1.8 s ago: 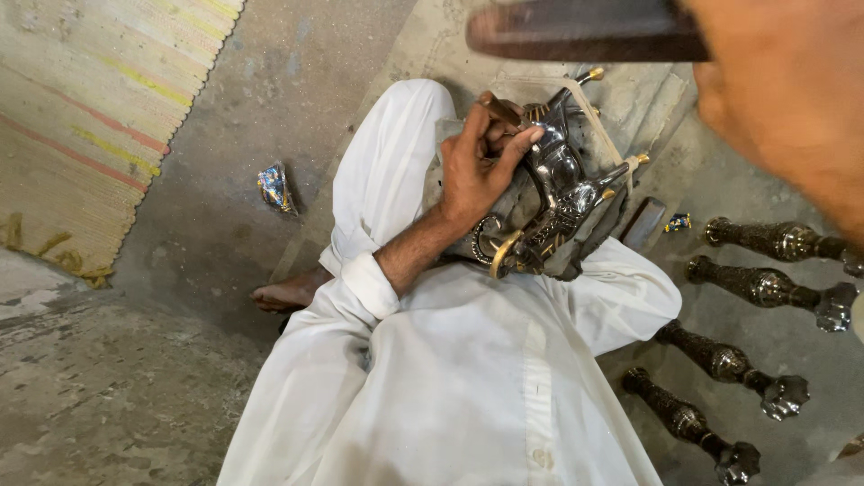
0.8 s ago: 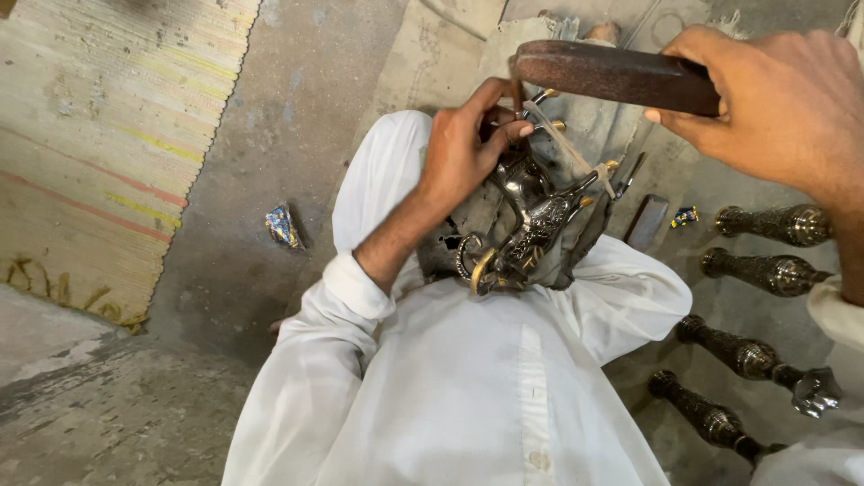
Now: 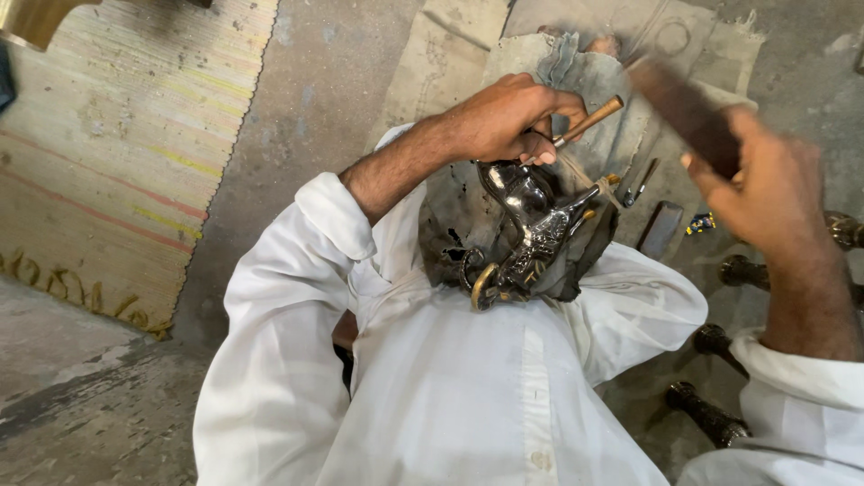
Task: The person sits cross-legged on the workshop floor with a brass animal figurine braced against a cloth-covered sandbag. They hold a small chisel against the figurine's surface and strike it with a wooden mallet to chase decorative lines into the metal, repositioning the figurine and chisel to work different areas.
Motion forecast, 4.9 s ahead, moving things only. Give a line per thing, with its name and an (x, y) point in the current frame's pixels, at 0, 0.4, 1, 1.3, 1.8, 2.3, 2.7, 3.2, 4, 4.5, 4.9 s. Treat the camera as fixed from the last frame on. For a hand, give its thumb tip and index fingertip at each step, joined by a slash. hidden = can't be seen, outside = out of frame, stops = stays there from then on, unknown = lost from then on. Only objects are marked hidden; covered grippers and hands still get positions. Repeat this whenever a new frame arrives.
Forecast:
dark wooden mallet bar: (686, 116) (698, 112) (613, 84) (638, 47) (658, 140) (646, 165) (649, 166) (674, 95) (660, 151) (676, 168) (674, 154)
small wooden-handled chisel: (587, 123) (574, 111) (510, 116) (533, 108) (567, 136) (565, 149) (564, 145) (521, 110) (570, 143) (570, 142) (563, 126)
left hand: (556, 162)/(568, 128) (550, 152)/(558, 115) (520, 149)/(503, 119) (531, 150)/(527, 112) (540, 170)/(559, 133) (539, 177)/(557, 144) (537, 173)/(553, 142) (520, 154)/(517, 117) (543, 177)/(557, 143) (539, 172)/(554, 142) (537, 165)/(554, 136)
right hand: (690, 161)/(715, 128) (686, 164)/(716, 139) (676, 117)/(672, 70) (699, 104)/(702, 57) (684, 179)/(710, 149) (665, 208)/(689, 184) (668, 199)/(694, 188) (670, 134)/(696, 114) (671, 191)/(692, 172) (664, 202)/(693, 189) (638, 196)/(663, 184)

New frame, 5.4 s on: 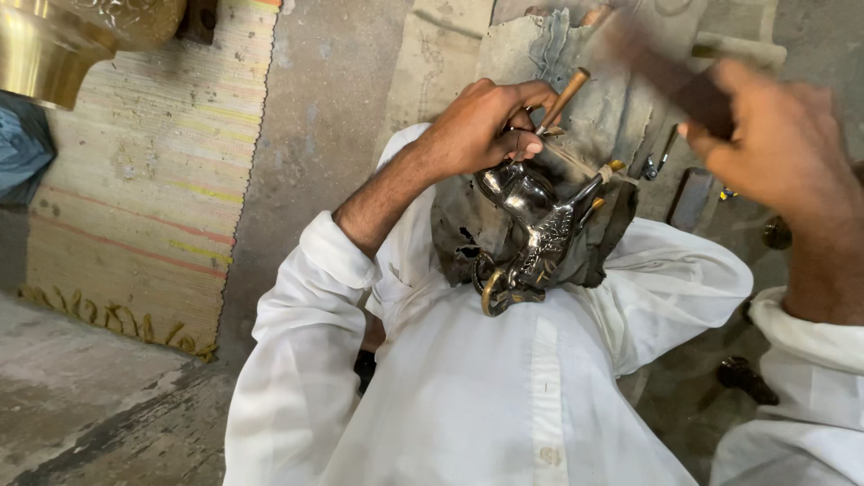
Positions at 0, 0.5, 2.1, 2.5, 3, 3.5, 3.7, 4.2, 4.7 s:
dark wooden mallet bar: (671, 77) (634, 60) (655, 1) (641, 66) (693, 50) (724, 16) (636, 75) (628, 97) (552, 46)
small wooden-handled chisel: (563, 100) (510, 93) (510, 91) (542, 90) (563, 100) (533, 94) (479, 82) (468, 118) (502, 112)
left hand: (542, 147)/(554, 109) (523, 137)/(511, 109) (524, 135)/(509, 95) (543, 139)/(544, 94) (543, 147)/(557, 113) (530, 144)/(524, 109) (501, 117)/(493, 91) (503, 148)/(479, 124) (519, 146)/(498, 114)
right hand: (696, 131)/(713, 89) (683, 104)/(691, 67) (663, 40)/(667, 2) (696, 101)/(702, 61) (706, 119)/(727, 84) (685, 65)/(730, 45) (680, 112)/(689, 75) (652, 155)/(675, 133) (656, 67)/(619, 13)

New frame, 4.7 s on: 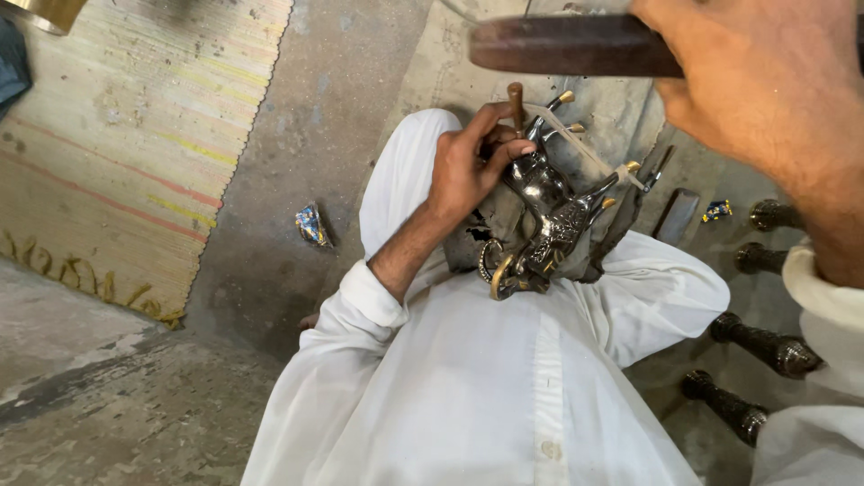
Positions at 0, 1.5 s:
dark wooden mallet bar: (583, 46) (664, 74)
small wooden-handled chisel: (517, 109) (562, 114)
left hand: (528, 145)/(514, 111) (552, 156)/(557, 115)
right hand: (676, 81)/(653, 23) (729, 106)/(729, 66)

